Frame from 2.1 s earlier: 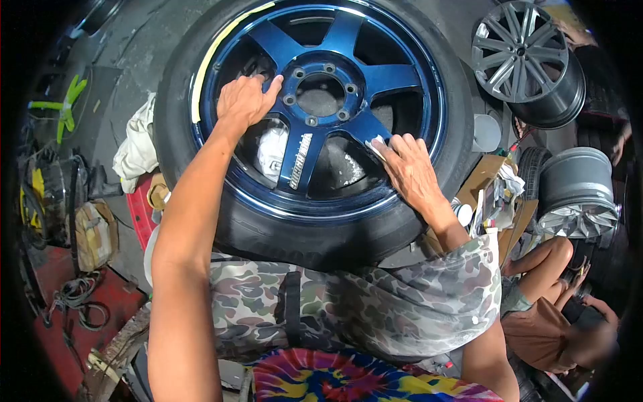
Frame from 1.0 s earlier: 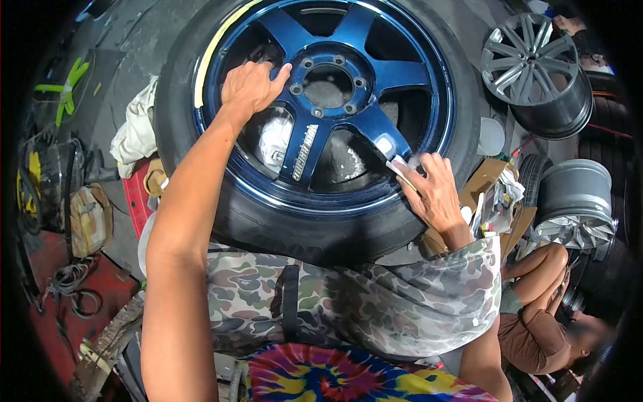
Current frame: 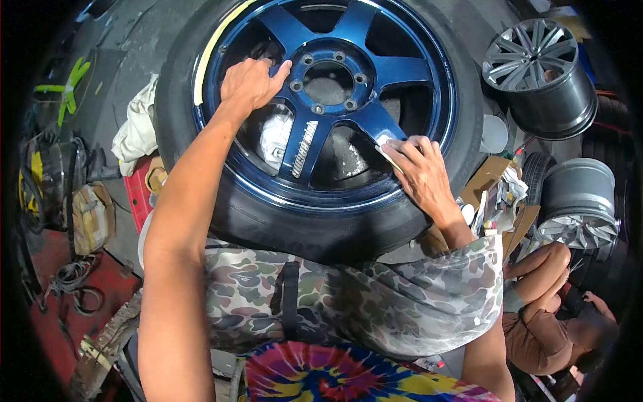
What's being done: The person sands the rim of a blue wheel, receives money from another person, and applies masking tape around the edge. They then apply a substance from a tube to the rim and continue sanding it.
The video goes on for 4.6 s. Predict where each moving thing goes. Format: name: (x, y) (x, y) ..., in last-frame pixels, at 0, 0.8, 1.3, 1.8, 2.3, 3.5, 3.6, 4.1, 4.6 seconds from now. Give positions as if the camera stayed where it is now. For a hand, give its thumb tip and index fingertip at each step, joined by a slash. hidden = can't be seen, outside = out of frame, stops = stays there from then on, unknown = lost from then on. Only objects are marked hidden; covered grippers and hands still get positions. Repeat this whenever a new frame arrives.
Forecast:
small folded piece of sandpaper: (390, 154) (386, 150) (381, 145) (382, 147) (382, 147) (430, 147) (429, 149) (434, 155) (436, 156)
left hand: (288, 62)/(265, 69) (289, 62)/(264, 66) (289, 62)/(263, 66) (290, 63)/(265, 66) (293, 67)/(267, 66) (397, 196)/(391, 146) (398, 202)/(394, 153) (396, 186)/(391, 136) (393, 177)/(387, 135)
right hand: (392, 163)/(385, 142) (390, 161)/(383, 140) (387, 159)/(381, 138) (388, 160)/(380, 138) (386, 159)/(380, 140) (426, 142)/(427, 141) (425, 144)/(427, 143) (428, 145)/(427, 139) (431, 144)/(425, 139)

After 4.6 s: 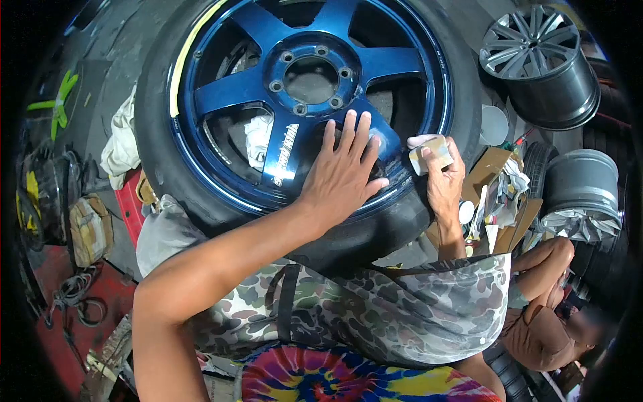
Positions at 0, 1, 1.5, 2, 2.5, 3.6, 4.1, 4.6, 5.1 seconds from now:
small folded piece of sandpaper: (430, 155) (414, 157) (388, 158) (382, 153) (379, 148) (380, 146) stops
left hand: (384, 179)/(376, 134) (381, 183)/(379, 137) (290, 59)/(267, 45) (276, 60)/(249, 66) stops
right hand: (424, 143)/(418, 137) (406, 157)/(405, 142) (389, 168)/(378, 142) (386, 165)/(375, 140) (383, 161)/(372, 137) (379, 155)/(373, 135) stops

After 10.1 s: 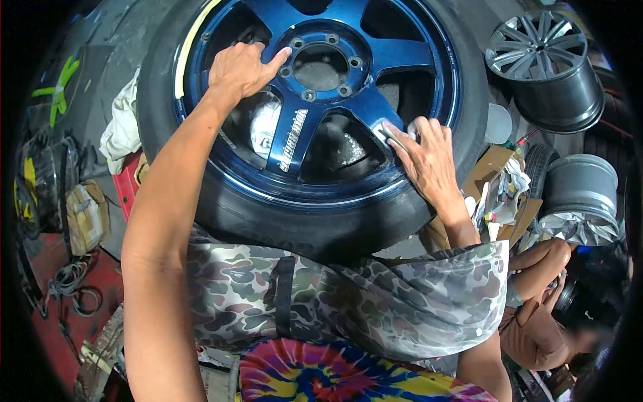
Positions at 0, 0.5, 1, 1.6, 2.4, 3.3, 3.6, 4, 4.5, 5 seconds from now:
small folded piece of sandpaper: (395, 136) (392, 135) (395, 138) (392, 134) (384, 138) (384, 137) (386, 140) (382, 134) (389, 134) (396, 140)

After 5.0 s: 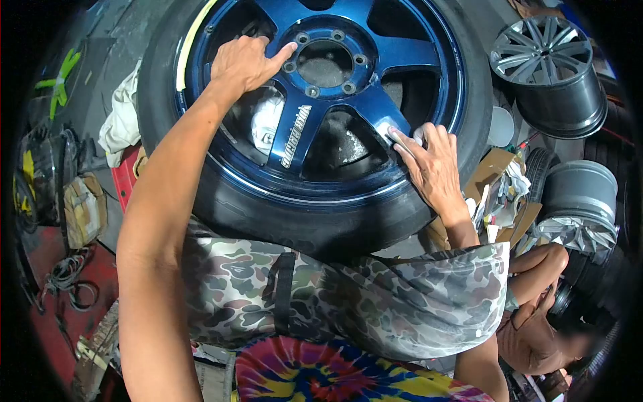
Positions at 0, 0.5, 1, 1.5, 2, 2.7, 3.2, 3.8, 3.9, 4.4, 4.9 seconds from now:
small folded piece of sandpaper: (400, 140) (396, 137) (417, 154) (446, 145) (441, 135) (445, 143) (451, 153) (443, 144) (442, 144) (436, 144) (433, 144)
left hand: (294, 46)/(261, 42) (294, 45)/(260, 40) (303, 57)/(283, 37) (392, 186)/(394, 129) (389, 166)/(380, 117) (399, 176)/(390, 132) (387, 156)/(378, 116) (380, 161)/(380, 123) (377, 155)/(375, 116) (387, 169)/(381, 127) (386, 167)/(380, 125)
right hand: (399, 147)/(394, 125) (396, 150)/(392, 128) (413, 161)/(411, 143) (445, 140)/(440, 137) (441, 138)/(439, 130) (445, 139)/(443, 138) (447, 142)/(445, 139) (431, 141)/(440, 136) (431, 141)/(440, 134) (428, 143)/(435, 135) (423, 146)/(434, 130)

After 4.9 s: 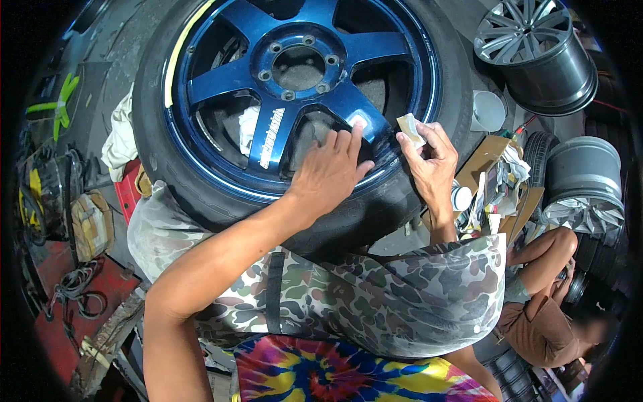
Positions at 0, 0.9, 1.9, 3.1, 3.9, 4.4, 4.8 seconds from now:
small folded piece of sandpaper: (410, 131) (407, 133) (395, 137) (374, 140) (368, 141) (368, 138) (367, 132)
left hand: (366, 160)/(355, 119) (354, 147)/(351, 107) (353, 152)/(363, 116) (255, 57)/(234, 59) stops
right hand: (400, 134)/(410, 117) (400, 134)/(408, 120) (390, 141)/(395, 124) (378, 154)/(366, 129) stops

